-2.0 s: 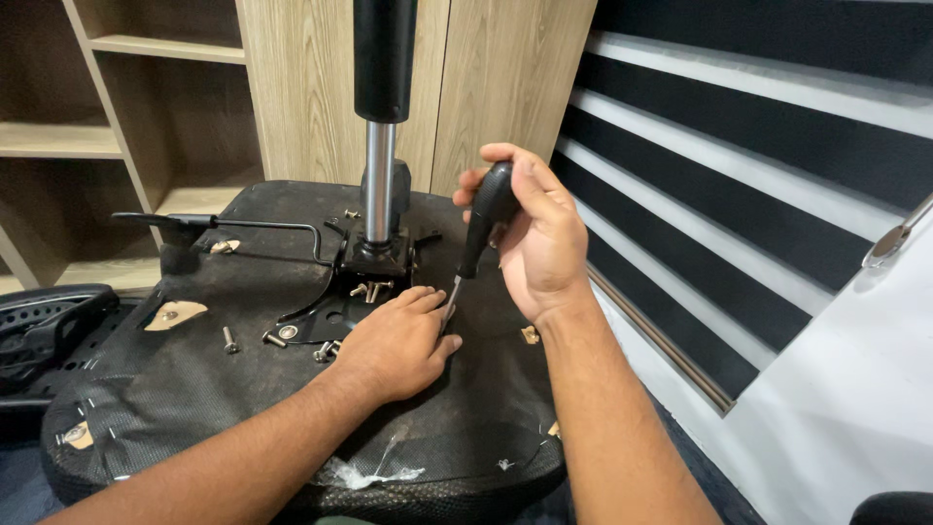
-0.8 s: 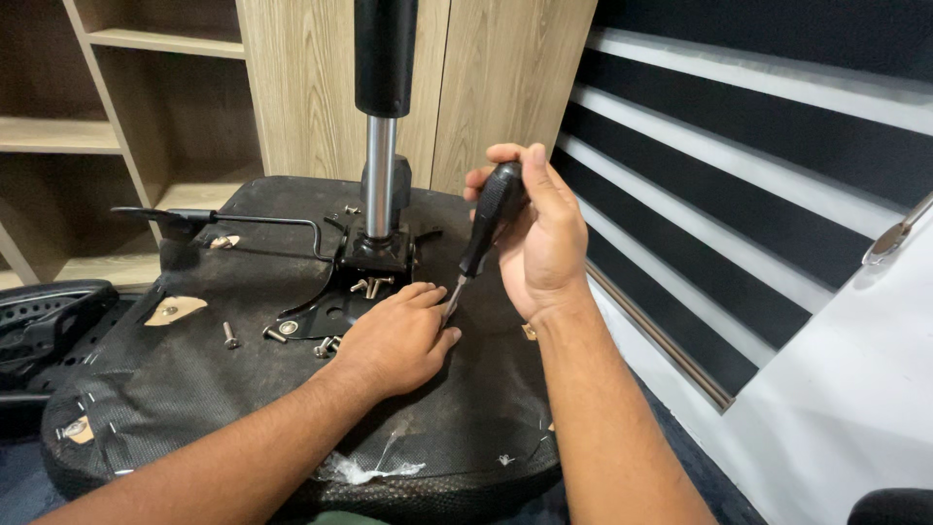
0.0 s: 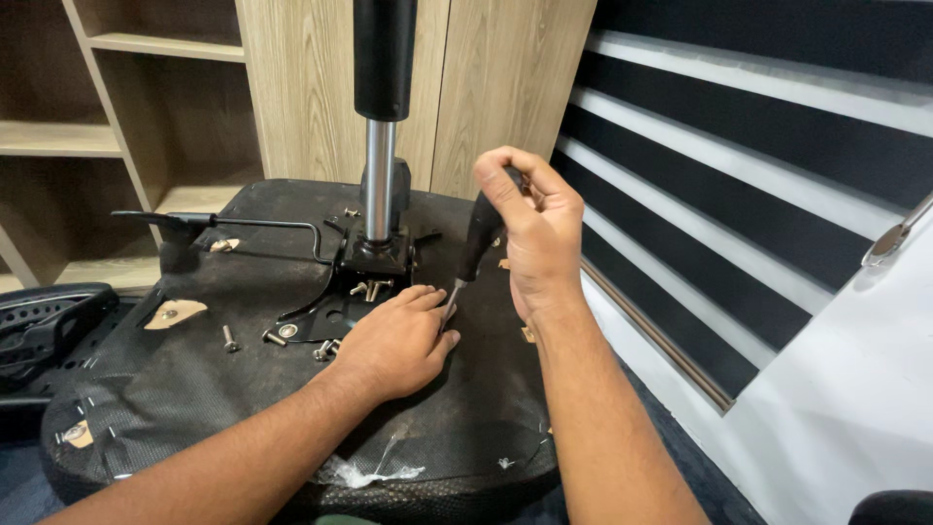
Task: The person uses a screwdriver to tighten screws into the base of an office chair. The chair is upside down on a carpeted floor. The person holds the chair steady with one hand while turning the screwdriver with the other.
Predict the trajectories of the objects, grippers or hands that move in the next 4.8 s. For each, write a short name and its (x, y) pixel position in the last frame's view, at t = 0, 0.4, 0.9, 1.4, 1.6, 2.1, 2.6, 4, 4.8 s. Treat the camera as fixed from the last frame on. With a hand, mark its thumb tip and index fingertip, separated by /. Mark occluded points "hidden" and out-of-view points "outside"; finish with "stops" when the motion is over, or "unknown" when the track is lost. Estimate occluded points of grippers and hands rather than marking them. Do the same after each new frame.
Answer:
right hand: (484, 164)/(478, 159) (506, 173)/(467, 160) (514, 157)/(483, 153) (501, 164)/(495, 162) (526, 163)/(502, 154) (481, 166)/(478, 164) (488, 160)/(480, 161) (488, 163)/(482, 159) (513, 159)/(473, 161)

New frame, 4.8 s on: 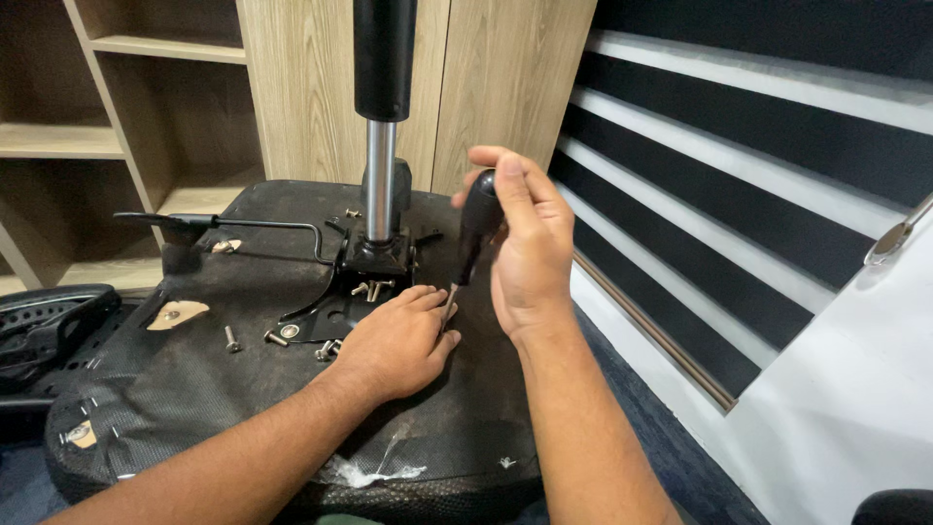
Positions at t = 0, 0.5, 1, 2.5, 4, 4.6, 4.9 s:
black-handled screwdriver: (474, 236) (483, 241) (474, 235) (483, 241) (481, 236) (492, 245) (507, 250)
right hand: (512, 160)/(472, 162) (483, 170)/(488, 172) (479, 156)/(465, 155) (480, 180)/(491, 167) (512, 176)/(487, 165) (537, 179)/(508, 186) (555, 165)/(532, 193)

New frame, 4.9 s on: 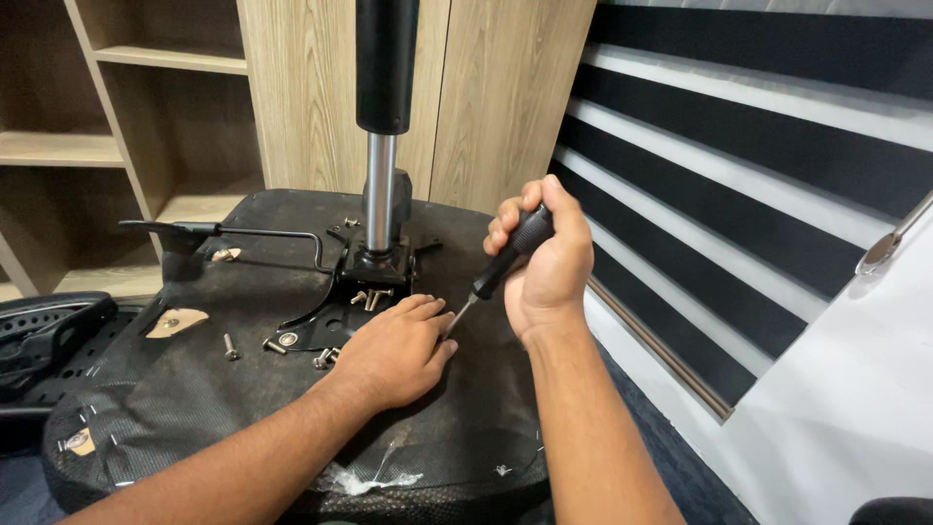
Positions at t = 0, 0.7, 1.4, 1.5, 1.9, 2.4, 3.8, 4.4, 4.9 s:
black-handled screwdriver: (506, 260) (493, 251) (484, 244) (481, 245) (488, 252) (500, 263) (492, 258) (490, 254) (468, 247)
right hand: (554, 177)/(531, 204) (529, 170)/(510, 194) (522, 157)/(492, 190) (511, 165)/(487, 193) (537, 177)/(501, 196) (557, 190)/(524, 210) (533, 165)/(508, 205) (522, 174)/(497, 201) (506, 167)/(460, 181)

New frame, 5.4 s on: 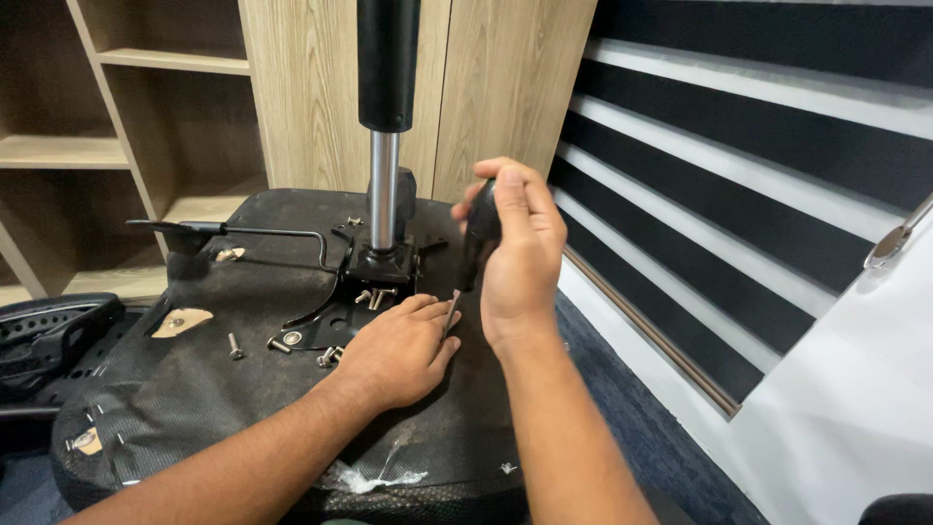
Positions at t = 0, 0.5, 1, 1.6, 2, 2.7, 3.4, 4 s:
black-handled screwdriver: (475, 244) (475, 245) (481, 247) (491, 250) (490, 254) (496, 251) stops
right hand: (512, 169)/(478, 172) (504, 166)/(483, 170) (519, 162)/(487, 188) (525, 164)/(499, 164) (519, 170)/(502, 200) (533, 180)/(507, 189) (531, 169)/(498, 187) (539, 167)/(506, 187)

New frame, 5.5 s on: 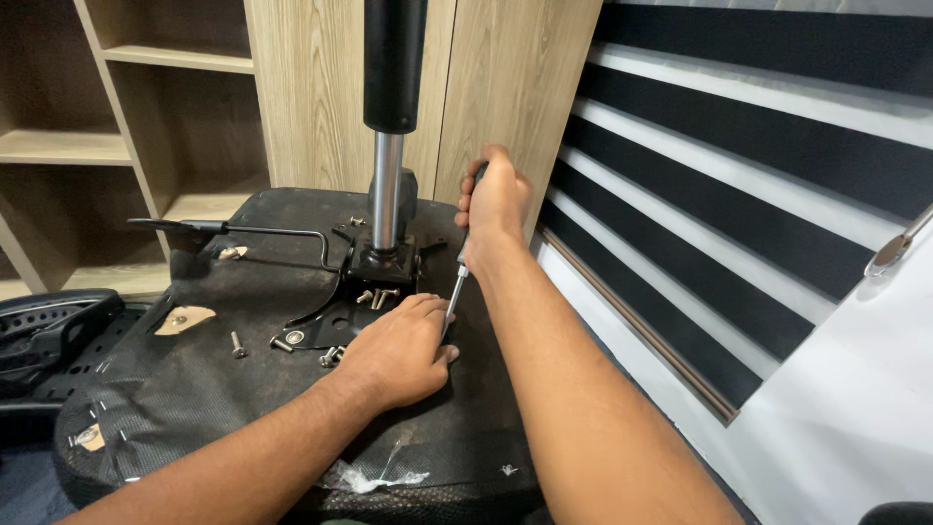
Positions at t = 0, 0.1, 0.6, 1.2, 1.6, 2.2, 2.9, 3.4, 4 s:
black-handled screwdriver: (468, 241) (471, 241) (484, 249) (417, 245) (356, 238) (380, 221) (405, 200) (324, 238) (328, 226)
left hand: (450, 353)/(445, 316) (452, 354)/(445, 314) (439, 356)/(451, 317) (336, 328)/(342, 264) (315, 346)/(285, 290) (379, 387)/(374, 335) (356, 354)/(319, 271) (323, 348)/(285, 288) (330, 331)/(311, 279)
right hand: (487, 147)/(471, 172) (492, 148)/(475, 175) (516, 151)/(494, 187) (442, 134)/(422, 178) (391, 126)/(367, 174) (413, 106)/(387, 154) (465, 96)/(428, 140) (362, 144)/(330, 184) (358, 133)/(332, 170)

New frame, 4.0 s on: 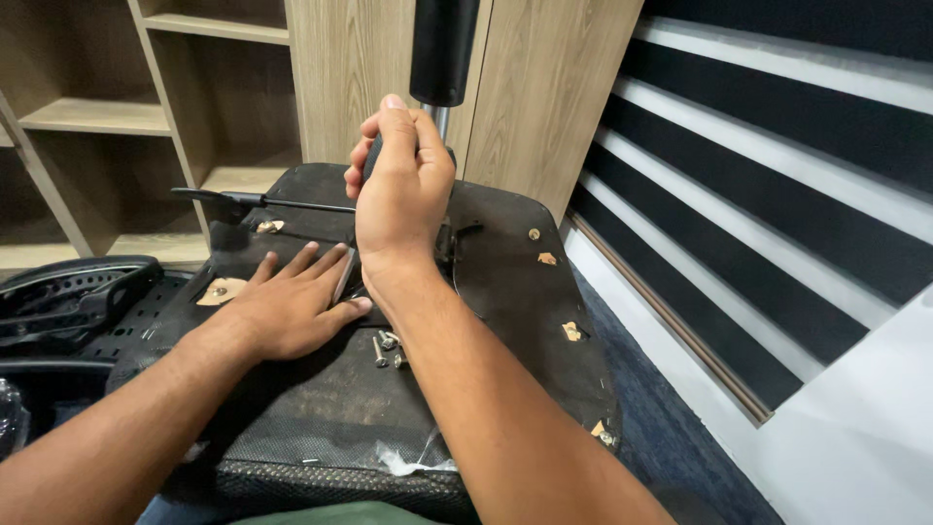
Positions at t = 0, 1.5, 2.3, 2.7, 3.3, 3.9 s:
black-handled screwdriver: (363, 197) (360, 198) (352, 218) (353, 217) (350, 204) (337, 201)
right hand: (395, 101)/(368, 140) (372, 84)/(362, 131) (366, 91)/(353, 116) (360, 84)/(349, 126) (363, 69)/(341, 110) (342, 98)/(336, 104)

